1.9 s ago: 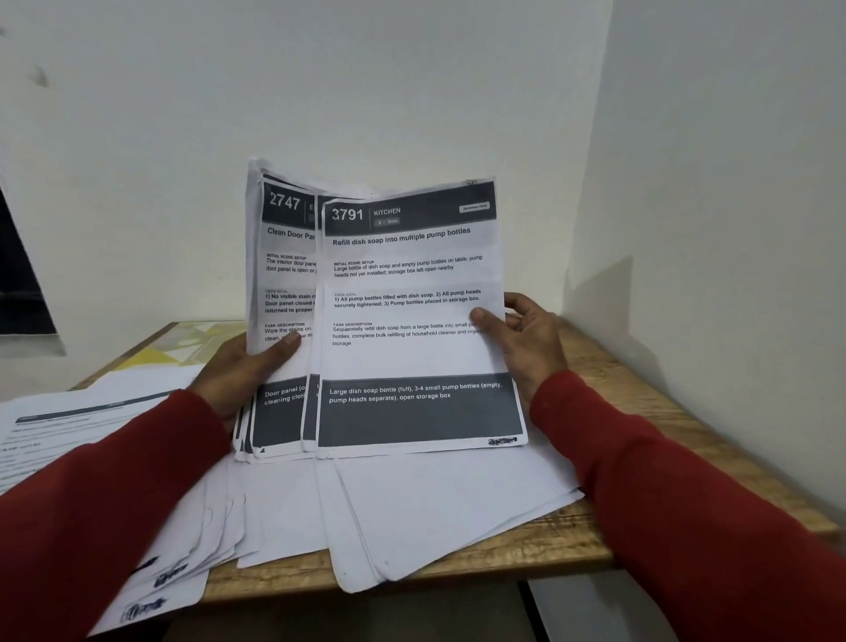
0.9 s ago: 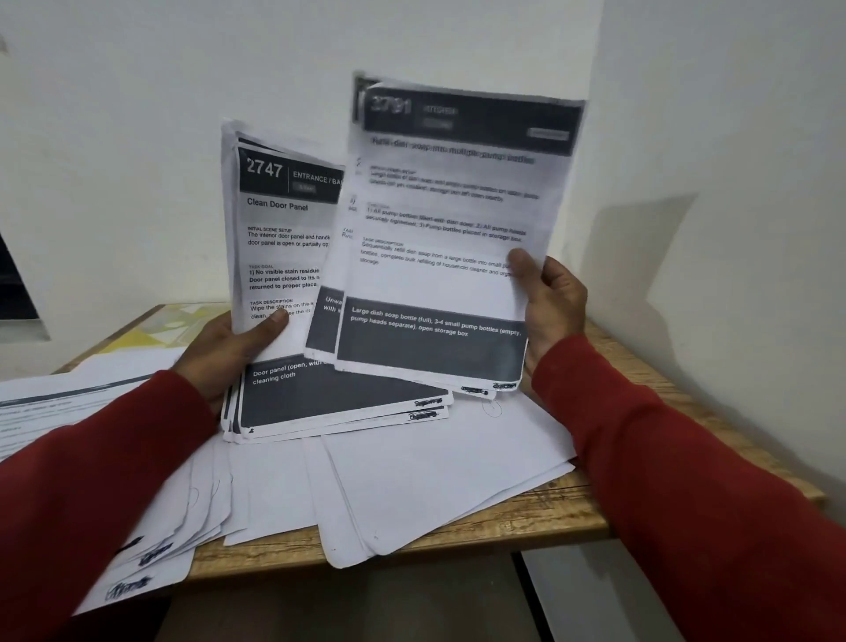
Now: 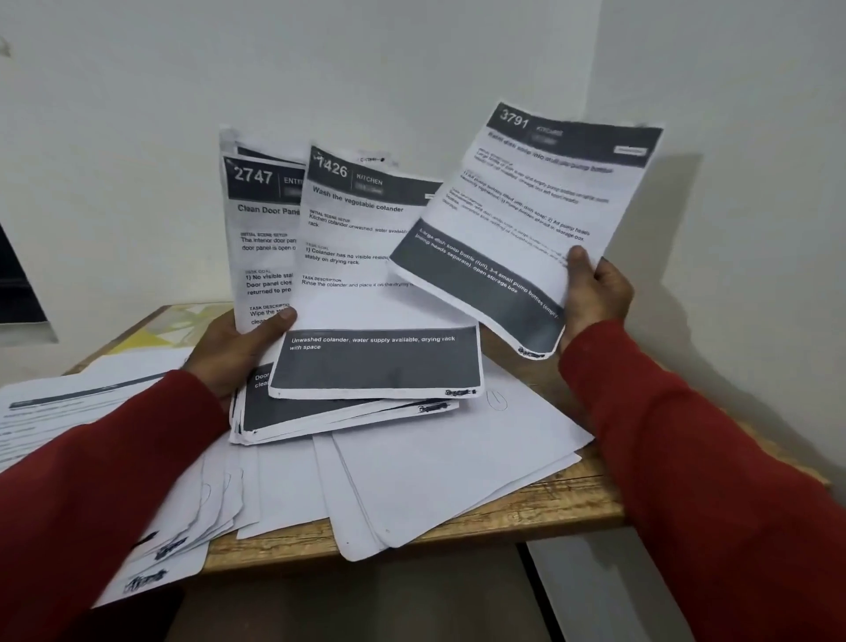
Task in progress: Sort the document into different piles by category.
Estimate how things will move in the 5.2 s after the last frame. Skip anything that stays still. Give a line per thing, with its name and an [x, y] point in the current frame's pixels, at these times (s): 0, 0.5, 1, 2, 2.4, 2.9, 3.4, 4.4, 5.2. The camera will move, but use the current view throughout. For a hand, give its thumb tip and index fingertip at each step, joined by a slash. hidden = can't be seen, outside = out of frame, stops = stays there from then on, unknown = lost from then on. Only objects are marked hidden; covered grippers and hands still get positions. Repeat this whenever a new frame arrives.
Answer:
stack of printed task sheets: [317, 298] [313, 297] [310, 294] [315, 285] [334, 278] [341, 275] [267, 279] [356, 277] [346, 269]
sheet 3791, refill dish soap: [529, 225] [468, 243] [515, 223] [428, 264] [518, 294] [506, 365] stops
sheet 1426, wash the colander: [377, 278] [346, 277] [370, 287] [361, 158] [440, 257] hidden hidden hidden hidden
sheet 2747, clean door panel: [264, 278] [266, 278] [266, 275] [315, 285] [334, 280] [345, 278] [385, 246] [533, 185] [548, 234]
sheet 2659, change pillow covers: hidden hidden hidden hidden hidden hidden [267, 242] [363, 280] [351, 273]
left hand: [290, 313]/[296, 308] [292, 313]/[296, 308] [291, 312]/[298, 308] [294, 303]/[300, 303] [282, 299]/[289, 295] [290, 299]/[298, 294] [291, 295]/[307, 295] [292, 297]/[301, 297] [282, 289]/[297, 288]
right hand: [569, 251]/[565, 271] [527, 255]/[520, 261] [556, 248]/[548, 253] [494, 290]/[504, 272] [576, 312]/[599, 261] [530, 262]/[547, 259] [456, 278]/[465, 285] [573, 235]/[572, 237] [599, 268]/[592, 263]

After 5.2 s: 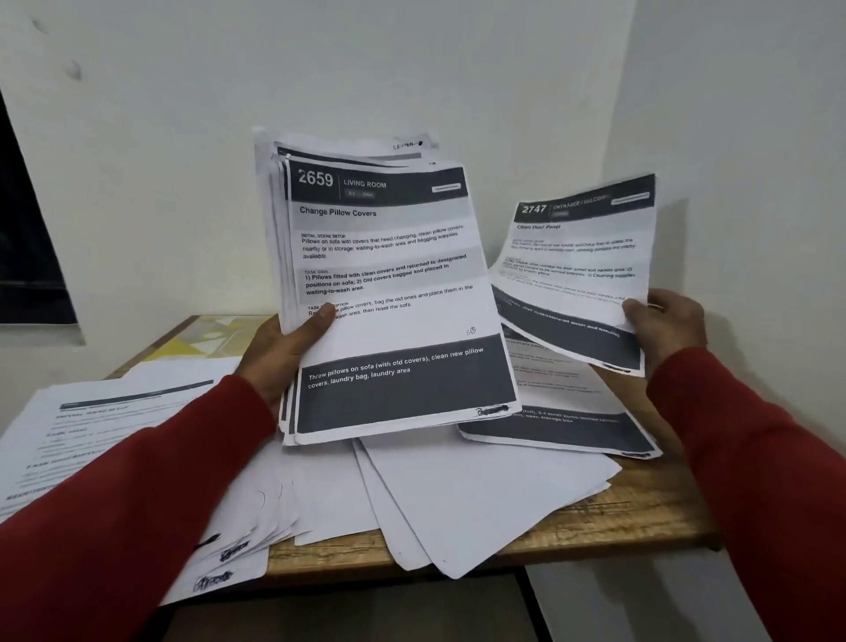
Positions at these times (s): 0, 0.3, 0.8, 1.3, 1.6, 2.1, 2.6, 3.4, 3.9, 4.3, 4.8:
stack of printed task sheets: [390, 294] [387, 303] [391, 302] [337, 298] [382, 296] [392, 301] [409, 322] [407, 339] [407, 343] [410, 343] [398, 307]
sheet 2747, clean door panel: [575, 271] [565, 246] [521, 352] [539, 419] [540, 357] [537, 327] [534, 389] hidden hidden hidden hidden
sheet 2659, change pillow covers: [394, 298] [393, 307] [398, 310] [457, 296] [590, 229] [628, 205] [573, 301] [561, 322] stops
sheet 2946 with wide dark footer: hidden hidden hidden [340, 311] [386, 300] [394, 304] [410, 326] [407, 346] [407, 349] [410, 348] [401, 312]
left hand: [332, 310]/[342, 309] [333, 314]/[339, 314] [340, 315]/[343, 318] [341, 303]/[345, 316] [331, 310]/[338, 313] [336, 315]/[342, 317] [359, 328]/[361, 332] [361, 346]/[363, 341] [363, 348]/[369, 344] [364, 346]/[369, 344] [347, 320]/[352, 326]
right hand: [623, 306]/[615, 300] [622, 276]/[616, 262] [503, 289]/[503, 283] [527, 284]/[530, 268] [628, 272]/[637, 246] [650, 262]/[661, 243] [597, 327]/[610, 307] [582, 332]/[588, 316] stops

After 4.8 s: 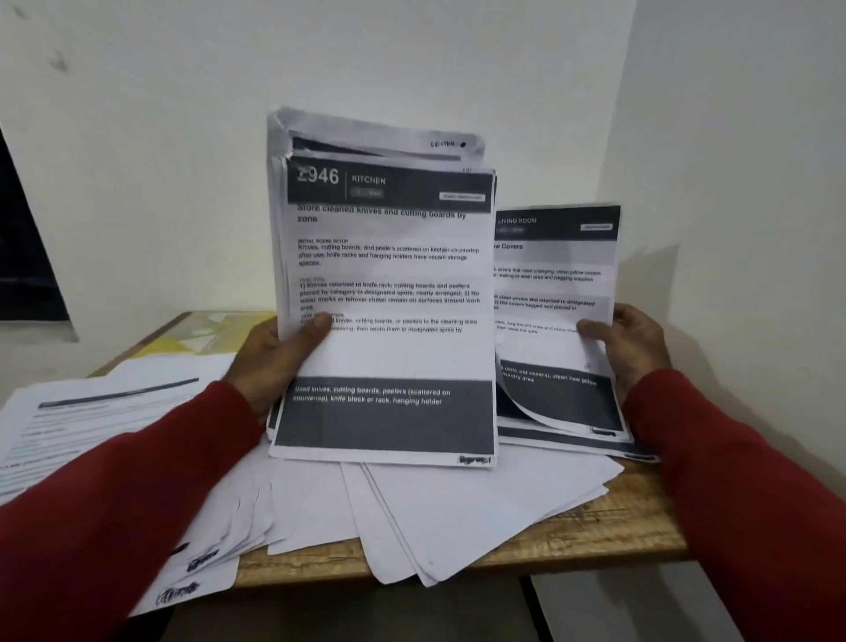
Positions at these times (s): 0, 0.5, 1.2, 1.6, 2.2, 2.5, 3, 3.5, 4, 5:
stack of printed task sheets: [386, 302] [381, 282] [384, 297] [381, 287] [389, 290] [394, 295] [310, 282] [375, 294] [383, 300] [326, 304]
sheet 2659, change pillow covers: [555, 318] [553, 315] [543, 307] [548, 298] [518, 344] [513, 411] [463, 473] [552, 392] [557, 424] [561, 456]
sheet 2946 with wide dark footer: [389, 307] [384, 284] [386, 299] [384, 287] [392, 292] [405, 298] [427, 288] [558, 241] [542, 317] [447, 344]
sheet 2946 with narrow dark footer: hidden hidden hidden hidden hidden hidden [318, 282] [381, 300] [384, 304] [332, 388]
left hand: [331, 315]/[338, 321] [320, 307]/[331, 305] [324, 313]/[332, 316] [322, 307]/[333, 305] [330, 310]/[334, 311] [334, 313]/[342, 315] [332, 309]/[346, 314] [326, 310]/[331, 316] [325, 313]/[330, 319] [335, 321]/[342, 331]
right hand: [575, 331]/[586, 310] [582, 332]/[592, 314] [573, 319]/[585, 300] [571, 310]/[584, 289] [502, 313]/[500, 301] [484, 332]/[498, 320] [491, 329]/[488, 325] [605, 287]/[619, 267] [569, 327]/[576, 316] [508, 336]/[508, 316]

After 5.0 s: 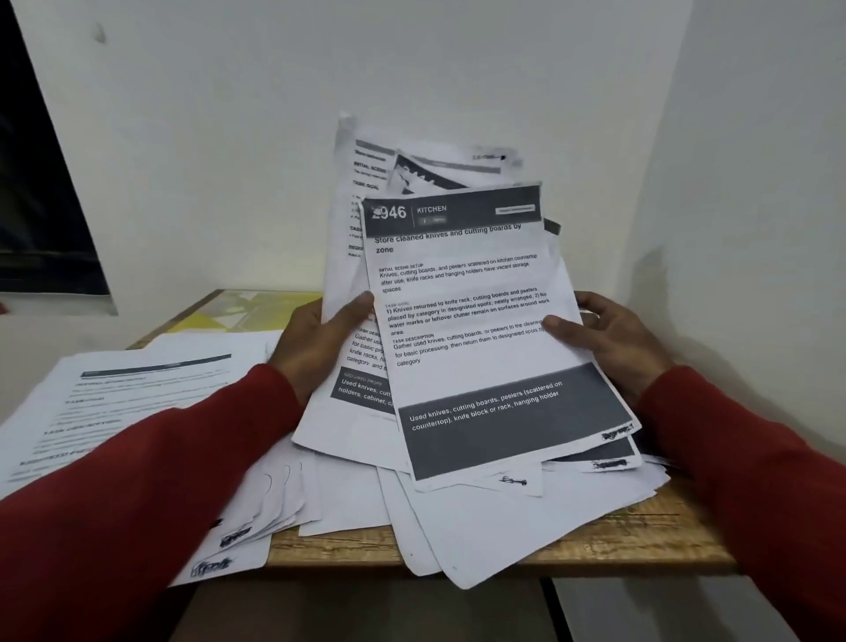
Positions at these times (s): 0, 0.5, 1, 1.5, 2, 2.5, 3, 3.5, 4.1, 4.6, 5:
stack of printed task sheets: [360, 285] [364, 275] [389, 325] [376, 334] [401, 291] [411, 311] [405, 306] [403, 303] [400, 296] [476, 328] [587, 269]
sheet 2659, change pillow covers: [601, 453] [602, 450] [614, 438] [611, 443] hidden hidden hidden hidden hidden hidden hidden
sheet 2946 with wide dark footer: [482, 331] [491, 321] [511, 292] [494, 308] [573, 267] [606, 244] [603, 225] [615, 220] [607, 228] [502, 283] [622, 239]
sheet 2946 with narrow dark footer: [364, 371] [371, 375] [399, 365] [381, 386] [452, 337] [460, 297] [439, 287] [439, 284] [439, 289] [383, 375] [462, 283]
white sheet, store tablecloth: [354, 218] [366, 214] [376, 253] [375, 270] [345, 234] [349, 228] [350, 227] [344, 223] [341, 225] [363, 252] [408, 286]
left hand: [369, 303]/[375, 313] [375, 303]/[382, 317] [379, 310]/[389, 317] [398, 334]/[389, 314] [358, 314]/[362, 298] [367, 318]/[372, 303] [363, 317]/[370, 303] [364, 314]/[371, 297] [365, 313]/[370, 295] [390, 313]/[380, 304] [387, 319]/[387, 304]
right hand: [549, 325]/[548, 303] [554, 314]/[553, 300] [573, 306]/[566, 293] [559, 311]/[550, 298] [617, 303]/[615, 290] [640, 290]/[643, 278] [643, 280]/[650, 265] [657, 274]/[662, 262] [645, 277]/[654, 264] [570, 298]/[572, 284] [661, 287]/[675, 278]

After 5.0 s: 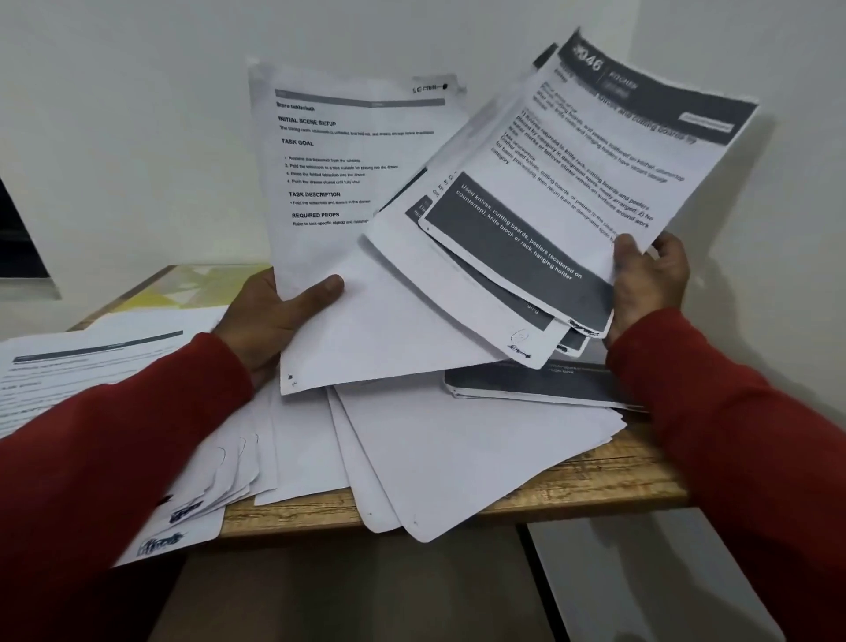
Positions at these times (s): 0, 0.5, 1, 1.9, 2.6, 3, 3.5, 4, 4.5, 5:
stack of printed task sheets: [549, 225] [564, 207] [589, 203] [576, 224] [571, 238] [516, 246] [552, 325] [556, 340] [522, 121] [451, 228]
sheet 3791, refill dish soap: [549, 383] [549, 383] [549, 383] [549, 383] [549, 383] [549, 383] [459, 344] hidden hidden hidden
sheet 2946 with wide dark footer: [582, 192] [598, 174] [629, 169] [610, 204] [602, 225] [542, 218] [558, 303] [549, 321] [526, 93] [455, 228]
sheet 2946 with narrow dark footer: [423, 245] [425, 232] [442, 229] [448, 244] [455, 237] [430, 297] [564, 412] [558, 421] [491, 335] hidden
white sheet, store tablecloth: [357, 245] [381, 258] [391, 269] [389, 289] [288, 340] [286, 436] stops
left hand: [341, 282]/[341, 267] [351, 302]/[361, 292] [359, 311]/[362, 297] [355, 313]/[357, 294] [250, 334]/[242, 320] [336, 188]/[348, 237] [484, 315]/[460, 304] [497, 317]/[472, 294] [428, 116]/[409, 82] [398, 246]/[393, 233]
right hand: [620, 240]/[633, 230] [633, 233]/[650, 223] [648, 236]/[669, 224] [633, 256]/[645, 248] [625, 267]/[631, 256] [593, 251]/[598, 241] [606, 311]/[611, 290] [585, 317]/[592, 289] [577, 132]/[604, 84] [511, 233]/[521, 194]

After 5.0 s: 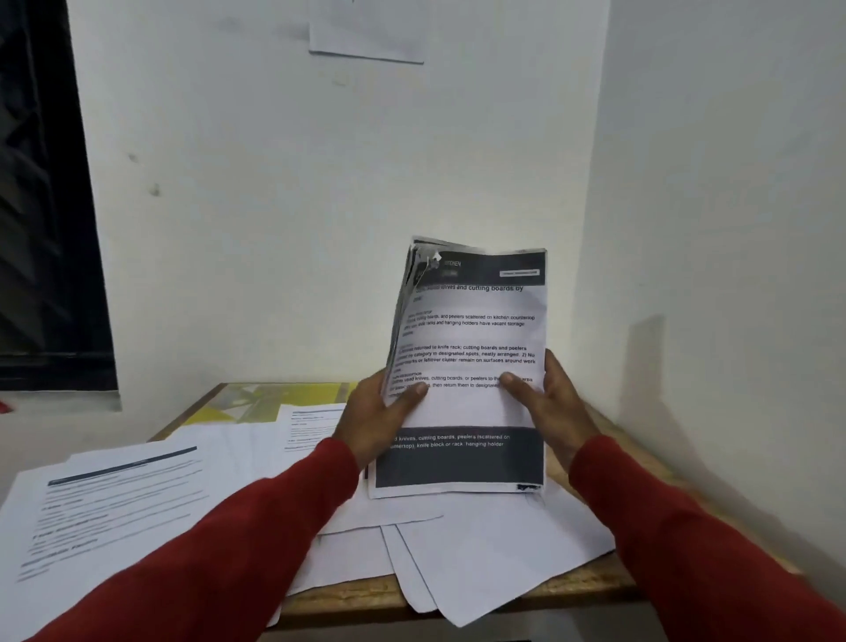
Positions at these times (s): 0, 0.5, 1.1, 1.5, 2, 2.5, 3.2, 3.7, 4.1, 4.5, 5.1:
stack of printed task sheets: [463, 371] [405, 393] [397, 414] [395, 415] [383, 392] [386, 380] [307, 370] [376, 372] [369, 368] [376, 374] [387, 369]
sheet 2946 with wide dark footer: [465, 371] [405, 393] [397, 414] [395, 415] [384, 392] [387, 380] [399, 346] [540, 326] [476, 347] [477, 416] [393, 515]
sheet 2946 with narrow dark footer: hidden hidden hidden hidden hidden hidden [310, 366] [378, 372] [370, 368] [376, 374] [390, 368]
left hand: [426, 384]/[422, 373] [368, 408]/[369, 394] [358, 428]/[366, 413] [358, 428]/[365, 410] [352, 405]/[353, 394] [352, 399]/[352, 385] [341, 385]/[353, 382] [341, 386]/[349, 385] [332, 379]/[343, 378] [337, 381]/[343, 382] [344, 385]/[350, 381]
right hand: [505, 375]/[510, 347] [455, 349]/[448, 334] [448, 375]/[438, 369] [451, 371]/[437, 367] [443, 378]/[434, 369] [449, 369]/[438, 361] [465, 355]/[462, 381] [573, 356]/[568, 372] [482, 367]/[473, 366] [453, 364]/[450, 368] [449, 375]/[459, 377]

